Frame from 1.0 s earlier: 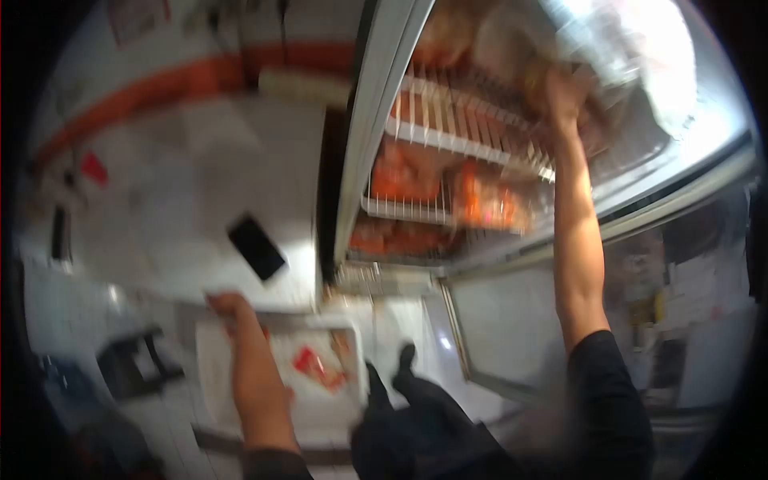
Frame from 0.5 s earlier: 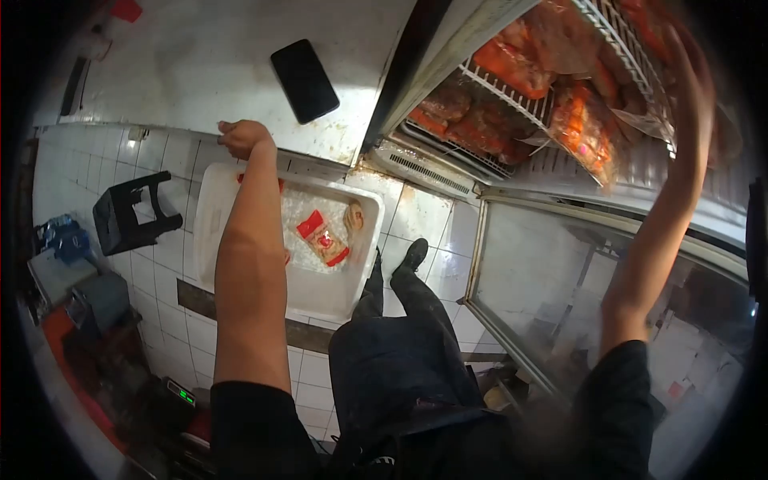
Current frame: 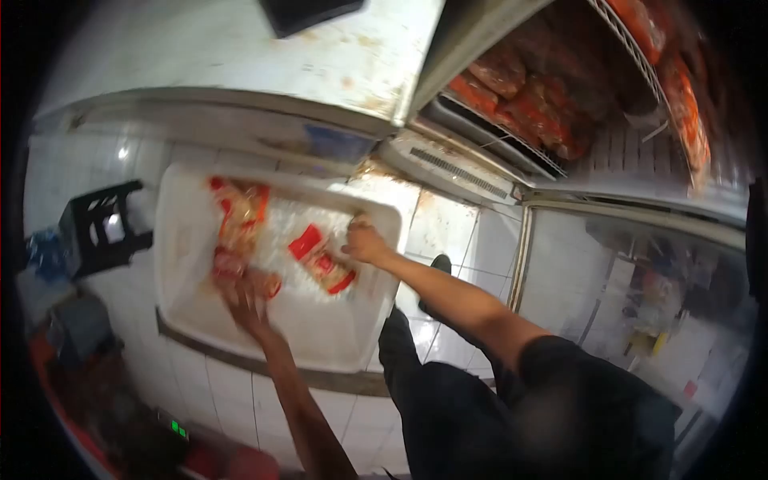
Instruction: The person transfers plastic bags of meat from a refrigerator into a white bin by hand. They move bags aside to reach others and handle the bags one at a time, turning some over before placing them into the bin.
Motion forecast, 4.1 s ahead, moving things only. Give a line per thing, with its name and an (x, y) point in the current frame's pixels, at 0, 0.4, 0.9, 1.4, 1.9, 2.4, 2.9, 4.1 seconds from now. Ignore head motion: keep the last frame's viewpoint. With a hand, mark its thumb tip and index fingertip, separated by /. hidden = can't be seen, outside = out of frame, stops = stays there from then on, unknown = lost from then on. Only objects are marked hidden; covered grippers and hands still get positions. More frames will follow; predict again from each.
clear bag of pale meat: (359, 230) (356, 240) (499, 212) (596, 136) hidden hidden hidden hidden
glass refrigerator door: (624, 300) (624, 300) (624, 300) (624, 300) (624, 300) (624, 300) (624, 300) (712, 313)
left hand: (239, 301)/(228, 285) (358, 426)/(354, 420) (378, 436)/(371, 424) (414, 420)/(404, 411) (422, 429)/(410, 422) (436, 459)/(416, 457) (373, 428)/(365, 424) (88, 242)/(78, 222)
right hand: (349, 244)/(355, 227) (358, 232)/(359, 228) (552, 206)/(543, 196) (624, 125)/(620, 121) (589, 116)/(594, 112) (546, 245)/(558, 223) (541, 402)/(536, 400) (551, 449)/(548, 429)

